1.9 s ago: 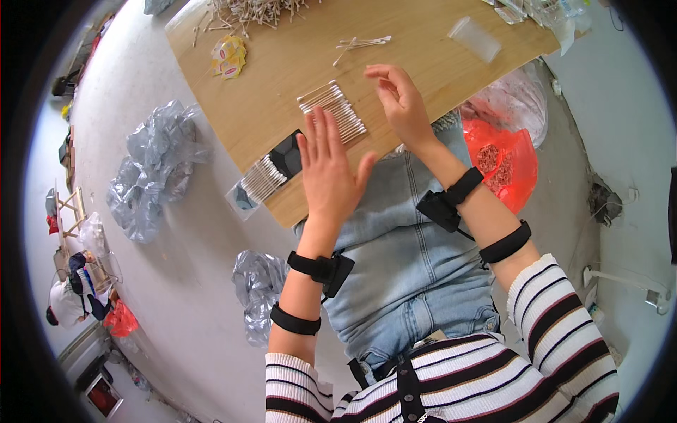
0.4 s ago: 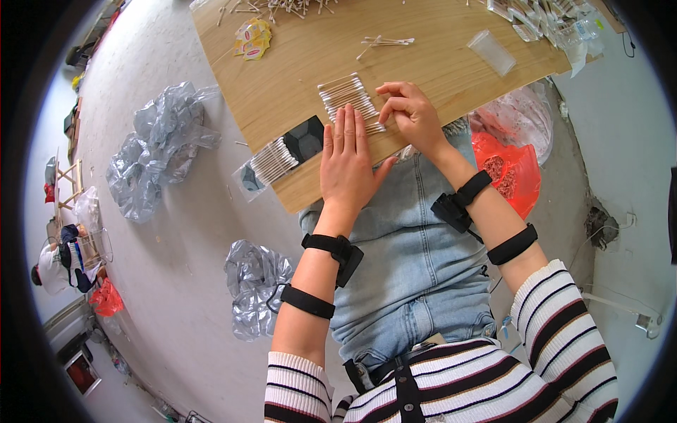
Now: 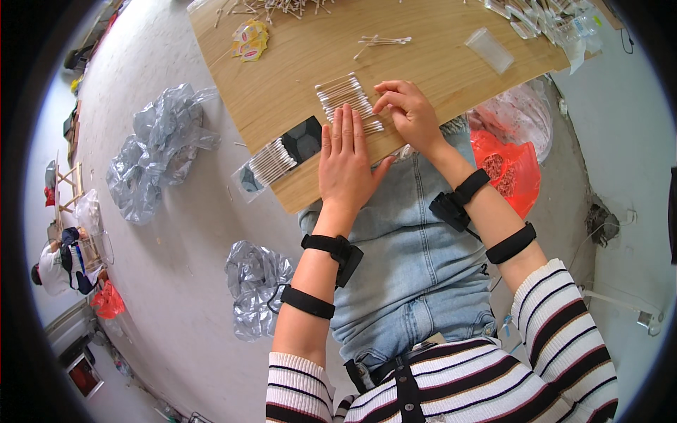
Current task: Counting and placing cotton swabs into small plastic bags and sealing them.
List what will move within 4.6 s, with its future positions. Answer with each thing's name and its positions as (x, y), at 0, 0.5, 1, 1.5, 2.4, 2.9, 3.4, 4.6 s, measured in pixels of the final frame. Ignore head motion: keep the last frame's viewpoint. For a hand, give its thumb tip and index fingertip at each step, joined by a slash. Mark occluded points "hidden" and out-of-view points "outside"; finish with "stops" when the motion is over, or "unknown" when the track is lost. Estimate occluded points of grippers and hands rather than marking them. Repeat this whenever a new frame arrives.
row of cotton swabs: hidden hidden hidden hidden hidden hidden (357, 116) (316, 145)
small bunch of cotton swabs: hidden hidden hidden hidden hidden hidden (335, 88) (345, 69)
right hand: (391, 106)/(379, 108) (390, 103)/(379, 104) (381, 98)/(375, 102) (385, 95)/(374, 99) (383, 94)/(373, 96) (378, 96)/(371, 98) (357, 93)/(356, 91) (312, 116)/(304, 89)

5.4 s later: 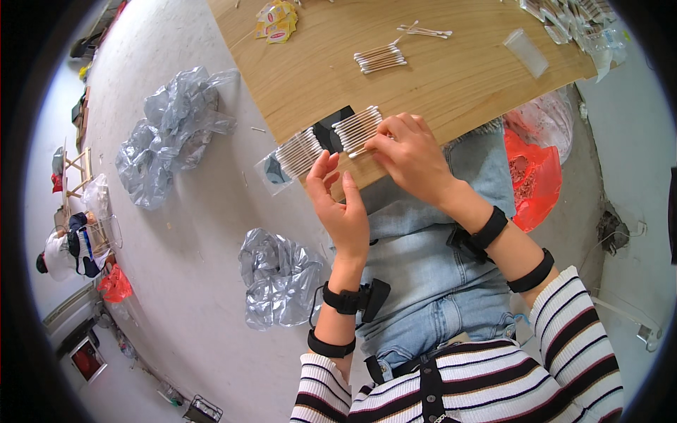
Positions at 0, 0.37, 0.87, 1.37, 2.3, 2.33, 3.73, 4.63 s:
row of cotton swabs: (359, 129) (357, 127) (361, 125) (361, 125) (363, 126) (363, 126) (396, 106) (393, 109)
pair of cotton swabs: (362, 151) (363, 154) (373, 160) (380, 146) (391, 136) (392, 139) hidden hidden
left hand: (345, 172)/(326, 152) (351, 151)/(347, 148) (355, 149)/(351, 147) (353, 147)/(349, 144) (374, 156)/(371, 155) (382, 163)/(379, 160) (439, 145)/(389, 100) (390, 113)/(344, 90)
right hand: (376, 152)/(377, 149) (379, 153)/(382, 151) (389, 157)/(390, 152) (400, 163)/(388, 156) (410, 137)/(401, 140) (411, 140)/(401, 146) (402, 71)/(391, 64) (429, 72)/(414, 63)

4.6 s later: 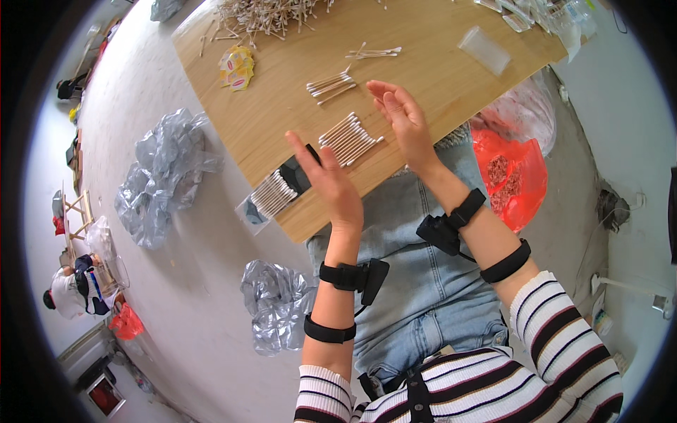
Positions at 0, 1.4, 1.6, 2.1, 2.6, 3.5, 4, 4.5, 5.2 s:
left hand: (345, 146)/(303, 128) (392, 161)/(338, 125) unknown
right hand: (381, 95)/(367, 87) (378, 135)/(379, 144) (383, 129)/(377, 139) (382, 130)/(377, 139) (382, 124)/(376, 134) (380, 120)/(373, 128) (380, 121)/(373, 127) (376, 118)/(370, 122) (376, 119)/(366, 119)

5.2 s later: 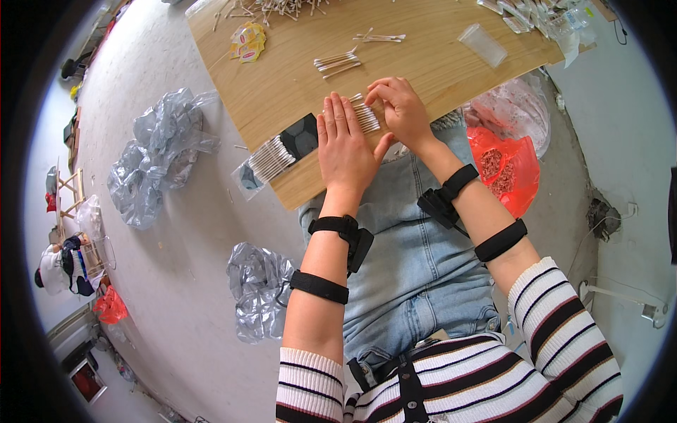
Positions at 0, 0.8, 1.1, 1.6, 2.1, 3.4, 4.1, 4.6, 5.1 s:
row of cotton swabs: (362, 114) (365, 124) (352, 129) (345, 133) (326, 145) (302, 148) (295, 152) (284, 161) hidden
small clear bag of swabs: (266, 164) (266, 164) (266, 164) (266, 164) (266, 164) (278, 166) (278, 166) (278, 165) (283, 170)
black card: (300, 136) (300, 136) (300, 136) (300, 136) (300, 136) (297, 152) (295, 156) (320, 123) (316, 142)
left hand: (393, 134)/(342, 99) (388, 136)/(344, 104) (296, 121)/(297, 101) (290, 138)/(294, 114) (276, 150)/(279, 127) (244, 151)/(253, 164) (245, 144)/(262, 158) (245, 144)/(265, 154) (247, 149)/(262, 163)
right hand: (379, 99)/(369, 99) (359, 79)/(359, 75) (384, 88)/(381, 78) (360, 98)/(353, 85) (325, 118)/(310, 90) (295, 119)/(282, 97) (289, 124)/(270, 105) (276, 133)/(262, 112) (256, 126)/(248, 106)

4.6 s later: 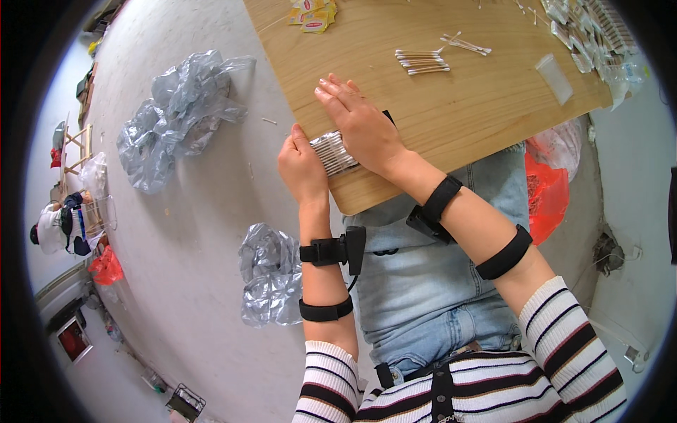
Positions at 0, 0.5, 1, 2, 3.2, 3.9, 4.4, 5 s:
black card: (385, 117) (376, 136) (375, 150) (372, 138) (364, 126) (372, 146) (375, 149) (371, 152)
yellow paper label: hidden hidden hidden (300, 71) (366, 146) (359, 142) (353, 141) (350, 142)
small stack of yellow labels: hidden (310, 16) (299, 78) (320, 71) stops
left hand: (294, 124)/(312, 138) (295, 130)/(306, 147) (284, 130)/(278, 131) (293, 72)/(293, 75) (286, 145)/(309, 162) (292, 146)/(308, 164) (306, 142)/(310, 163) (295, 144)/(309, 162)
right hand: (334, 118)/(321, 91) (313, 107)/(305, 82) (315, 114)/(300, 90) (400, 158)/(396, 130) (371, 139)/(378, 130) (362, 133)/(369, 123) (354, 128)/(360, 117) (352, 134)/(360, 121)

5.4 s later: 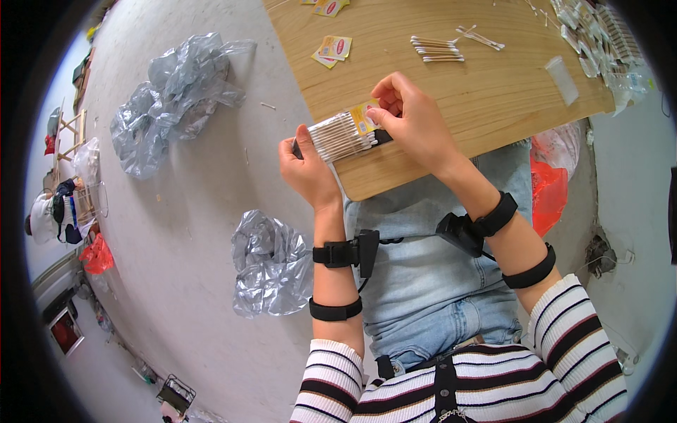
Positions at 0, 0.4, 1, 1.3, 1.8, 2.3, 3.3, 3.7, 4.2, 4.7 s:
black card: (381, 134) (378, 135) (363, 109) (363, 110) (383, 137) (386, 125) (393, 101) (383, 104) stops
yellow paper label: (366, 117) (363, 116) (362, 125) (362, 127) (361, 130) (357, 129) (339, 131) (342, 131) (338, 131) (335, 131)
right hand: (369, 111)/(378, 100) (369, 112)/(379, 100) (364, 123)/(372, 112) (364, 122)/(371, 112) (360, 119)/(367, 112) (360, 119)/(367, 111) (355, 119)/(354, 111) (375, 129)/(367, 117) (370, 133)/(363, 120) (361, 130)/(356, 112)

